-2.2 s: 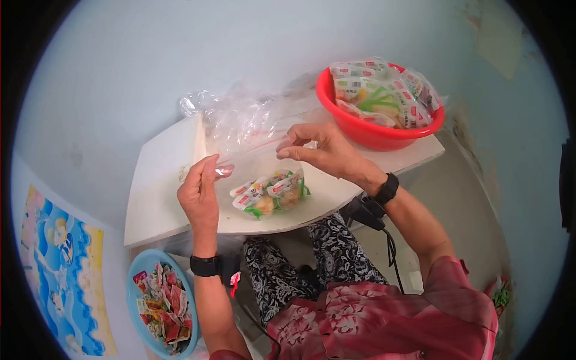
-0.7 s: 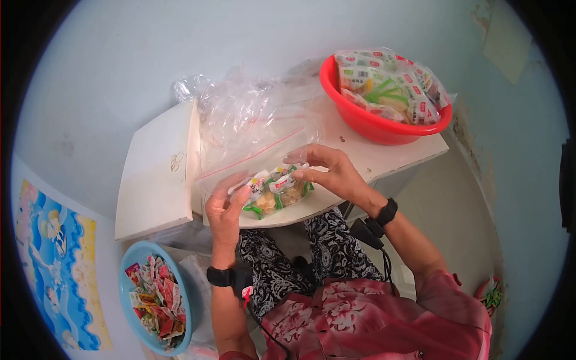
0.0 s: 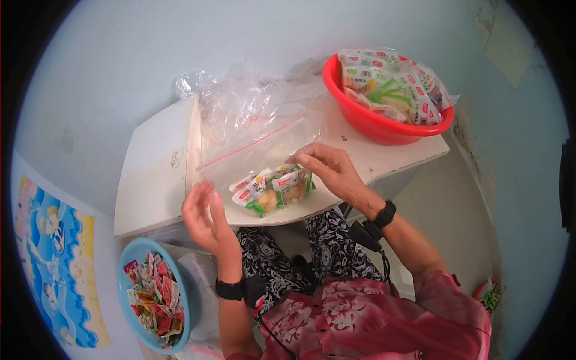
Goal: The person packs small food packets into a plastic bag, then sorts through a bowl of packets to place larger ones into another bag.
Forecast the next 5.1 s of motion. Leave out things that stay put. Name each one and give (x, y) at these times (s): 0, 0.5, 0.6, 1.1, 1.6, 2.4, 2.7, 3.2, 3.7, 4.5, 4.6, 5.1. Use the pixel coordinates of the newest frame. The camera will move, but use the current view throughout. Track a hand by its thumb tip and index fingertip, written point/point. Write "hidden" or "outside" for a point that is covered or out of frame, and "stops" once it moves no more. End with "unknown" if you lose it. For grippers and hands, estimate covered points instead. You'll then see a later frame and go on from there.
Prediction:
clear zip bag of green food packets: (265, 177) (268, 181) (273, 180) (272, 186) (256, 210) (257, 208) (257, 210) (258, 204) (262, 194) (258, 178) (260, 176) (256, 164)
left hand: (215, 195)/(201, 186) (221, 187)/(218, 166) (222, 188)/(225, 172) (218, 196)/(227, 186) (226, 213)/(228, 203) (219, 207)/(219, 199) (219, 207)/(220, 199) (213, 199)/(213, 193) (214, 190)/(216, 184) (258, 201)/(235, 168) (266, 200)/(255, 173) (261, 187)/(251, 172)
right hand: (299, 159)/(293, 162) (301, 172)/(291, 165) (303, 172)/(291, 165) (309, 147)/(299, 124) (267, 183)/(263, 181) (253, 189)/(258, 184) (248, 193)/(247, 190) (244, 181)/(247, 173) (285, 226)/(292, 159) (286, 162)/(286, 157) (287, 160)/(286, 152) (294, 202)/(317, 154)

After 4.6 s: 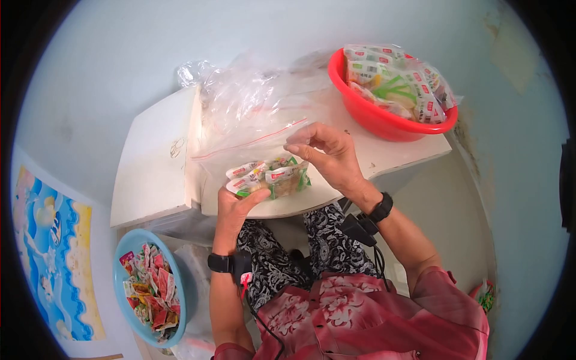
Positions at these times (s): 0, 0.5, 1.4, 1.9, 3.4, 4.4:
clear zip bag of green food packets: (263, 166) (258, 155) (262, 175) (260, 172) (268, 179) (274, 186)
left hand: (267, 192)/(256, 164) (262, 178)/(252, 163) (267, 203)/(252, 178) (279, 200)/(270, 183) (242, 184)/(244, 179) (245, 195)/(232, 179)
right hand: (291, 152)/(291, 143) (296, 195)/(321, 146) (312, 180)/(309, 175) (310, 176)/(308, 169) (291, 168)/(293, 162) (304, 174)/(318, 189)

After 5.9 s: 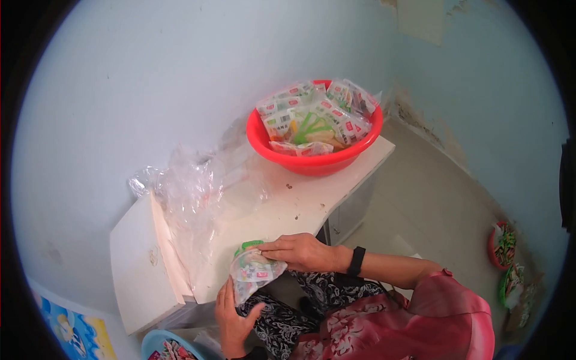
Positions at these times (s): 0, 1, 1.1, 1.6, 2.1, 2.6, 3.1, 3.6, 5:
clear zip bag of green food packets: (254, 268) (268, 114) (276, 117) (282, 119) stops
left hand: (256, 301)/(231, 280) (241, 127)/(241, 132) (249, 127)/(248, 133) (271, 139)/(266, 138) (262, 138)/(260, 138) (245, 215)/(240, 206) (211, 329)/(210, 326) outside outside
right hand: (285, 267)/(265, 255) (294, 94)/(299, 105) (299, 98)/(306, 109) (301, 106)/(307, 115) (300, 115)/(310, 118) (279, 207)/(276, 204) (278, 233)/(276, 233) (276, 235)/(274, 233) (251, 241)/(251, 238)

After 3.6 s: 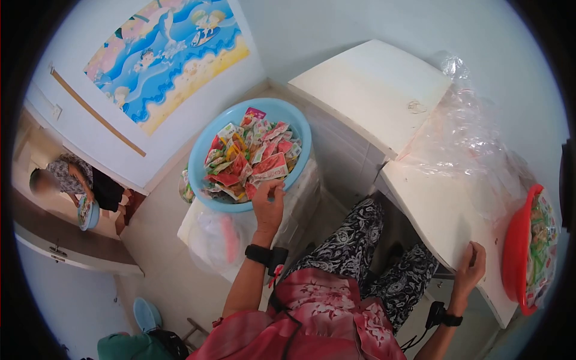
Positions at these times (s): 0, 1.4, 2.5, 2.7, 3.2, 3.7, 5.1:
left hand: (280, 187)/(280, 183) (275, 175)/(274, 173) stops
right hand: (471, 247)/(472, 244) (458, 218)/(459, 216) (457, 220)/(456, 218) stops

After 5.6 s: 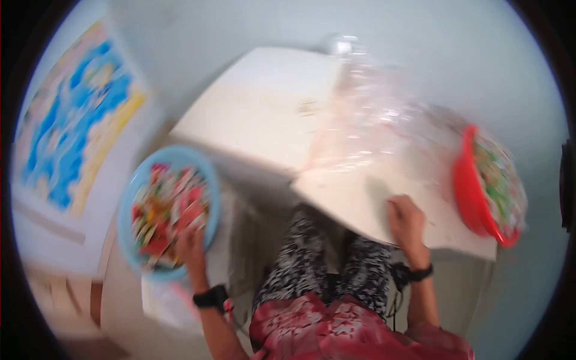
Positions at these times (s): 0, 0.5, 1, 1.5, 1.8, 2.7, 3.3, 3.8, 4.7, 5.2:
empty clear zip bag: hidden (371, 145) (371, 145) (364, 184) (377, 197) (369, 186) (383, 199) (367, 198) (389, 226) (376, 217)
left hand: (197, 232)/(194, 228) (195, 232)/(194, 229) (196, 232)/(195, 228) (194, 232)/(194, 228) (248, 243)/(252, 237) (352, 189)/(358, 186) (352, 188)/(359, 184) (349, 198)/(336, 171) (399, 218)/(395, 194) (356, 185)/(363, 181)
right hand: (393, 206)/(391, 201) (395, 204)/(396, 202) (388, 174)/(388, 149) (403, 193)/(404, 189) (416, 205)/(419, 199) (434, 199)/(435, 187) (430, 204)/(431, 194) (415, 209)/(424, 187) (415, 223)/(424, 188) (414, 215)/(415, 215)

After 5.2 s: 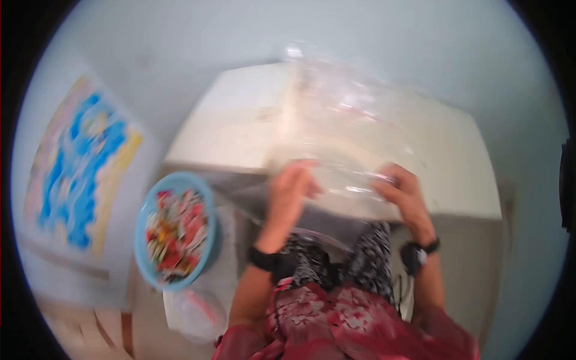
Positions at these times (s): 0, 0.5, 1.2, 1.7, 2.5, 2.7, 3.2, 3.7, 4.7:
empty clear zip bag: (337, 193) (348, 198) (367, 131) (361, 109) (367, 134) stops
left hand: (307, 167)/(316, 164) (308, 180)/(314, 181) (289, 240)/(289, 231) (306, 250)/(292, 226) (307, 248)/(293, 223) (308, 249)/(294, 225) (307, 249)/(294, 223) (308, 248)/(294, 223) (314, 246)/(312, 230)
right hand: (375, 184)/(378, 184) (373, 141)/(374, 142) (356, 134)/(348, 117) (376, 116)/(370, 103) (337, 179)/(323, 172) (324, 258)/(316, 248) (355, 222)/(357, 216) stops

